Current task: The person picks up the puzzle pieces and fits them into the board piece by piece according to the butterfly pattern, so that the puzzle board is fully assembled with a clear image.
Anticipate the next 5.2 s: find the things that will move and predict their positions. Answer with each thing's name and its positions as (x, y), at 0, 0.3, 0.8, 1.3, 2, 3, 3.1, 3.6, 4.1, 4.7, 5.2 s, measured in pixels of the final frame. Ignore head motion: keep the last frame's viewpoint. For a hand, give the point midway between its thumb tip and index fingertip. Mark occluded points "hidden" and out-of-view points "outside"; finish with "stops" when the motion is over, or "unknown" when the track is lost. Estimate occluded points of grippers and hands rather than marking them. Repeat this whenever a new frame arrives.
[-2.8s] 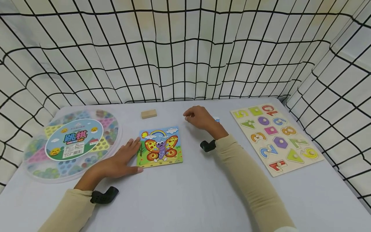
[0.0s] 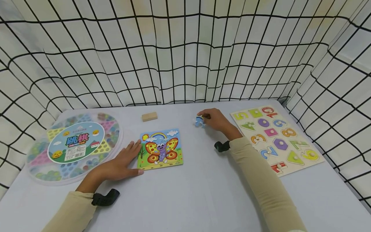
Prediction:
blue rainbow puzzle piece: (199, 121) (193, 122) (181, 126) (169, 130) (159, 136) stops
right hand: (193, 118) (187, 119) (175, 122) (164, 126) (153, 132) (152, 132) (152, 133) (152, 135) stops

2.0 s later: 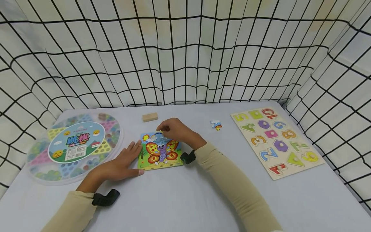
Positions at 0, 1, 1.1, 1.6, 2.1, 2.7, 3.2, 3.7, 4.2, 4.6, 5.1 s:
right hand: (153, 132) (152, 133) (153, 133) (152, 135) (152, 136) (153, 137) (153, 137) (155, 133) (165, 127) (176, 124) (187, 121)

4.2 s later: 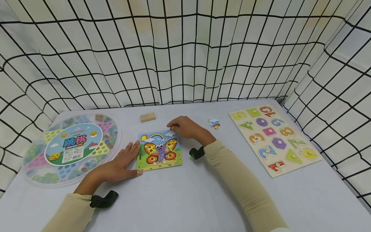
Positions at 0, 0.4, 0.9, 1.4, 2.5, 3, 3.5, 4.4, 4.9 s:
cloud and wing-tip puzzle piece: (214, 124) (214, 124) hidden hidden (214, 122) (215, 126) (212, 127) (195, 128) (180, 130)
right hand: (163, 127) (174, 124) (185, 120) (198, 118) (205, 121) (207, 123) (205, 121) (188, 122) (173, 125)

